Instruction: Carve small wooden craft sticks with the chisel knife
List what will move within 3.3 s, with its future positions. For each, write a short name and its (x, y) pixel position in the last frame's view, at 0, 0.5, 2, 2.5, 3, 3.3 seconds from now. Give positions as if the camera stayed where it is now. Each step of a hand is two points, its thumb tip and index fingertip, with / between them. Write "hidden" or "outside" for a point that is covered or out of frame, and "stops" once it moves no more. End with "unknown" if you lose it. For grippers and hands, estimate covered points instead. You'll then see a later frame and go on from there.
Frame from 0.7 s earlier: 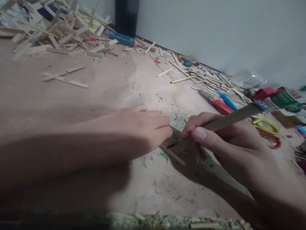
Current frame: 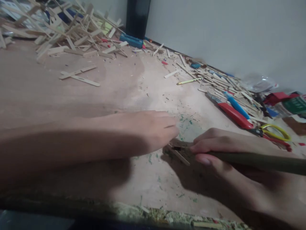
wooden-handled chisel knife: (239, 158) hidden hidden (169, 156) (176, 156) (176, 153)

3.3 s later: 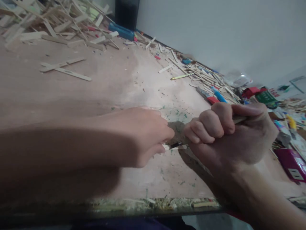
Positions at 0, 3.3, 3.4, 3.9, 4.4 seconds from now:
wooden-handled chisel knife: (177, 145) (182, 143) (183, 144) (196, 140) (225, 141)
left hand: (153, 145)/(150, 146) (153, 134)/(147, 147) (153, 134)/(146, 148) (150, 137)/(147, 149) (157, 134)/(154, 144)
right hand: (227, 98)/(233, 129) (189, 144)/(180, 157) (189, 143)/(182, 157) (202, 139)/(190, 149) (203, 130)/(220, 117)

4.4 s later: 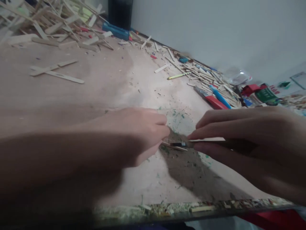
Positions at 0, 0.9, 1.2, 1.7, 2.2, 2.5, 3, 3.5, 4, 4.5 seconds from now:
wooden-handled chisel knife: (222, 144) (194, 84) (200, 95) (201, 92) (199, 92) (209, 93) (211, 96) (195, 96) (206, 95) (195, 96)
small wooden craft stick: (170, 146) (157, 119) (159, 119) stops
left hand: (153, 137)/(150, 146) (143, 114)/(146, 121) (144, 114)/(146, 123) (142, 117)/(147, 124) (142, 117)/(146, 123) (143, 118)/(146, 124) (143, 119)/(146, 125) (142, 119)/(146, 124) (144, 118)/(146, 125) (145, 118)/(147, 124)
right hand: (199, 134)/(217, 119) (167, 94)/(178, 103) (168, 103)/(169, 111) (166, 96)/(168, 107) (166, 96)/(170, 109) (168, 98)/(170, 110) (173, 97)/(170, 110) (168, 100)/(170, 111) stops

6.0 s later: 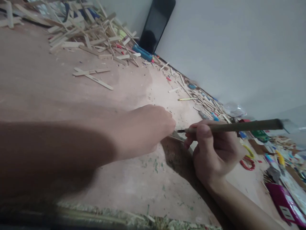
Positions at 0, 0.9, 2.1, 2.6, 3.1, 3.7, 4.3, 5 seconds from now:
wooden-handled chisel knife: (228, 127) hidden (208, 148) (205, 149) (211, 150) (210, 150) (215, 147) (208, 148)
small wooden craft stick: (174, 138) (169, 143) (172, 145) stops
left hand: (154, 131)/(152, 142) (156, 133)/(154, 147) (154, 133)/(156, 149) (157, 132)/(155, 147) (157, 129)/(154, 149) (161, 133)/(154, 150) (166, 129)/(162, 145) (159, 131)/(158, 149)

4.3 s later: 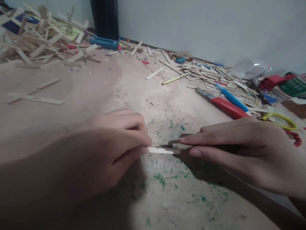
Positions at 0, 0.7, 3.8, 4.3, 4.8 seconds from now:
wooden-handled chisel knife: (215, 147) (204, 150) (211, 150) (200, 153) (218, 160)
left hand: (140, 137)/(145, 156) (135, 141)/(142, 162) (142, 140)/(148, 153) (143, 139)/(142, 157) (141, 152)/(140, 172)
right hand: (186, 150)/(173, 150) (187, 148)/(171, 158) (178, 162)/(177, 164) (184, 155)/(168, 159) (186, 158)/(176, 159)

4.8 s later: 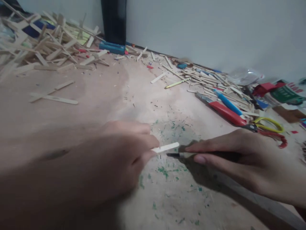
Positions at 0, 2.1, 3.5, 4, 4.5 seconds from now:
wooden-handled chisel knife: (213, 154) (192, 170) (194, 165) (193, 162) hidden
small wooden craft stick: (163, 149) (165, 161) (164, 158) (161, 158) (167, 157)
left hand: (147, 147)/(145, 165) (145, 149)/(137, 173) (134, 146)/(131, 172) (135, 149)/(133, 174) (148, 168)/(135, 189)
right hand: (186, 152)/(177, 154) (197, 181)/(175, 167) (194, 183)/(172, 164) (201, 176)/(167, 156) unknown

